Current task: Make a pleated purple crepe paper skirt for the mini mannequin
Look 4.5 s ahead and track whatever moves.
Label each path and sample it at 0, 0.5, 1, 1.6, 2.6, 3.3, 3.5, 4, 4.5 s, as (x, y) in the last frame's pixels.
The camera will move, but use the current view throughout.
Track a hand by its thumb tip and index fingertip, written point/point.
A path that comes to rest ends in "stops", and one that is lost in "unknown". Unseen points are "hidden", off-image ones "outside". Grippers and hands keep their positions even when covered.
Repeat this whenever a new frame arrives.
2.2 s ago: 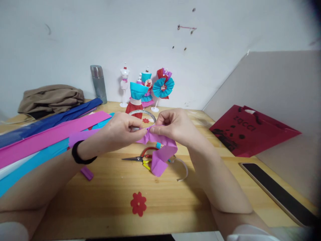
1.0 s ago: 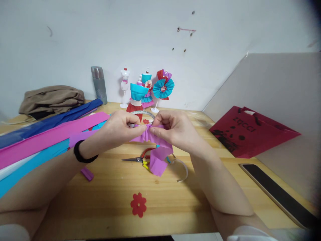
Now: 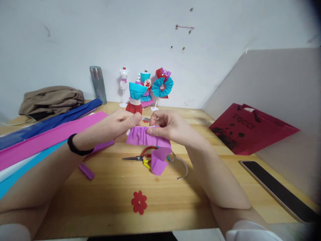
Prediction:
thin roll of double-sided tape: (143, 123) (139, 122) (139, 120) (138, 118) (131, 112) (136, 115) stops
left hand: (145, 120)/(129, 136) (144, 139)/(147, 127) (144, 141)/(145, 131) (136, 128)/(127, 135) (132, 126)/(131, 138) (135, 125)/(133, 135) (134, 125)/(134, 134) (136, 125)/(134, 136) (138, 126)/(135, 136)
right hand: (143, 133)/(156, 129) (143, 131)/(154, 127) (140, 131)/(153, 128) (142, 133)/(141, 125) (141, 125)/(146, 111) (145, 126)/(153, 127) (145, 126)/(149, 128) (141, 126)/(152, 125) (141, 126)/(154, 120)

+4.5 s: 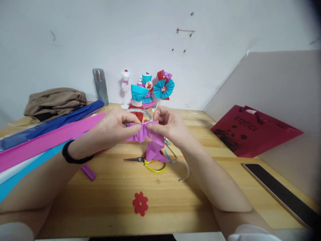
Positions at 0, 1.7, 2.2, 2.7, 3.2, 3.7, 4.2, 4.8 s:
pleated purple crepe paper strip: (152, 137) (151, 146) (149, 145) (147, 160) (140, 164) (139, 151) (136, 164) (149, 163)
thin roll of double-sided tape: (139, 116) (136, 121) (133, 123) (129, 125) (125, 122) (131, 136) (129, 141) (128, 128)
left hand: (140, 127)/(137, 137) (142, 131)/(138, 138) (139, 133)/(129, 141) (126, 138)/(132, 147) (134, 130)/(128, 139) (135, 144)/(128, 150) (132, 150)/(124, 160) (132, 140)/(130, 148)
right hand: (143, 127)/(156, 121) (140, 133)/(144, 131) (139, 137)/(139, 131) (143, 140)/(130, 120) (136, 136)/(136, 112) (141, 134)/(145, 131) (135, 154)/(142, 151) (142, 145)/(137, 141)

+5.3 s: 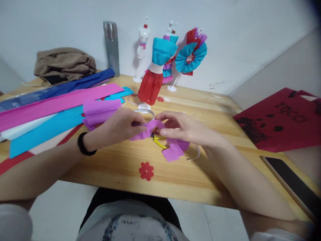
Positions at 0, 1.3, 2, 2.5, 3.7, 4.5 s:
pleated purple crepe paper strip: (154, 127) (159, 135) stops
right hand: (157, 133)/(154, 124) (153, 127)/(157, 130) (151, 126)/(161, 130) (149, 126)/(161, 130) (152, 126)/(157, 129) (151, 126)/(157, 126)

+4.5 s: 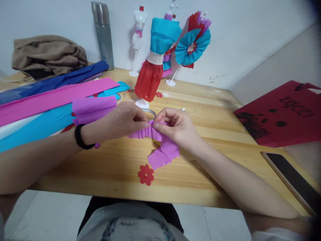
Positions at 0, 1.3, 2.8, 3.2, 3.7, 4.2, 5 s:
pleated purple crepe paper strip: (156, 136) (158, 139) (158, 149) (158, 151) (158, 153) (158, 141) (157, 140)
thin roll of double-sided tape: (146, 115) (147, 116) (139, 117) (138, 117) (134, 115) (141, 113) (144, 118)
left hand: (146, 123)/(133, 129) (149, 126)/(143, 133) (133, 133)/(139, 135) (135, 133)/(138, 137) (130, 132)/(134, 137) (137, 119)/(131, 128) (139, 124)/(129, 128)
right hand: (150, 127)/(156, 126) (146, 130)/(154, 128) (149, 138)/(140, 115) (151, 138)/(141, 108) (149, 139)/(139, 110) (147, 128)/(154, 129) (150, 128)/(150, 130)

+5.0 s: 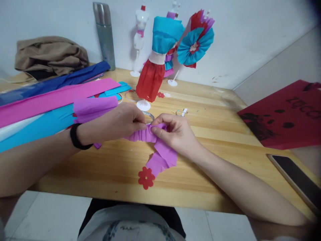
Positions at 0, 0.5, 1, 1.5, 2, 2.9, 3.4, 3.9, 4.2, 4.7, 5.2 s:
left hand: (140, 125)/(130, 129) (142, 125)/(133, 134) (144, 126)/(133, 136) (146, 127)/(140, 134) (148, 126)/(132, 130) (143, 125)/(131, 127) (142, 126)/(132, 132) (140, 126)/(133, 130) (140, 126)/(134, 132) (139, 126)/(132, 132) (151, 128)/(132, 131)
right hand: (151, 129)/(151, 131) (152, 129)/(156, 130) (151, 127)/(158, 130) (150, 125)/(159, 130) (149, 126)/(153, 132) (150, 129)/(150, 133) (148, 131)/(148, 134) (149, 129)/(152, 131) (150, 130)/(153, 131) stops

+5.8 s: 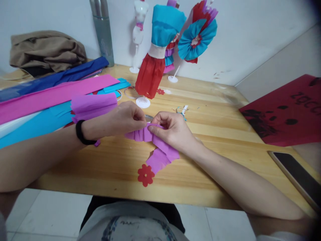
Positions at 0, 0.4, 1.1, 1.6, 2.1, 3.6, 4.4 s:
thin roll of double-sided tape: (147, 119) (145, 115) (143, 113) (144, 113) (146, 115) (147, 117) hidden
left hand: (142, 125)/(134, 131) (144, 121)/(131, 123) (140, 119)/(131, 121) (145, 119)/(131, 123) (143, 121)/(132, 125) (143, 124)/(134, 128) unknown
right hand: (148, 128)/(152, 130) (148, 127)/(154, 128) (155, 127)/(156, 129) (150, 125)/(153, 128) (149, 125)/(155, 126) (146, 126)/(154, 129) (144, 126)/(153, 130)

